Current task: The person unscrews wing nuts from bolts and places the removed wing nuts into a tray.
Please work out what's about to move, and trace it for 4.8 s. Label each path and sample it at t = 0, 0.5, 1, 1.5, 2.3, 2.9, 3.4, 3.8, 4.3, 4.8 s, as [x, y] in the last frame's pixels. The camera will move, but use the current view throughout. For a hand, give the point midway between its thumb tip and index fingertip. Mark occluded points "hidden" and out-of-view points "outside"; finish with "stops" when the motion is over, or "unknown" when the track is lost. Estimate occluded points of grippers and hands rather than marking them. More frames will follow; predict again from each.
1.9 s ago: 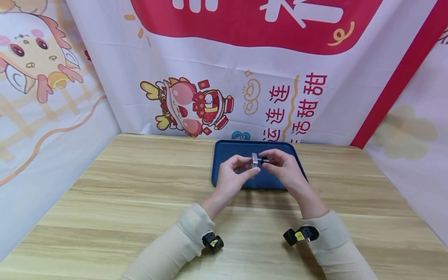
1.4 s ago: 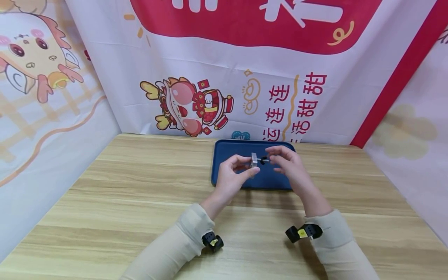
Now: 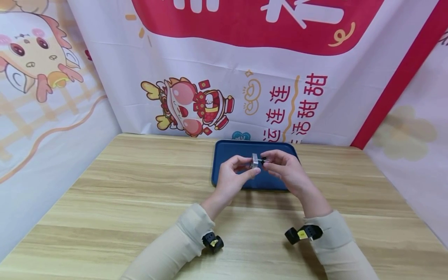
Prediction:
metal block with bolt: [255, 161] [255, 161] [255, 161] [255, 161] [254, 160] [253, 158] [251, 154] [254, 146] stops
black wing nut: [264, 161] [264, 161] [265, 161] [265, 161] [264, 161] [264, 159] [262, 154] [264, 145] stops
left hand: [253, 163] [253, 162] [252, 163] [252, 163] [252, 162] [251, 161] [249, 157] [251, 149] stops
right hand: [259, 158] [260, 160] [264, 152] [260, 156] [259, 157] [261, 153] [261, 148] [262, 140] stops

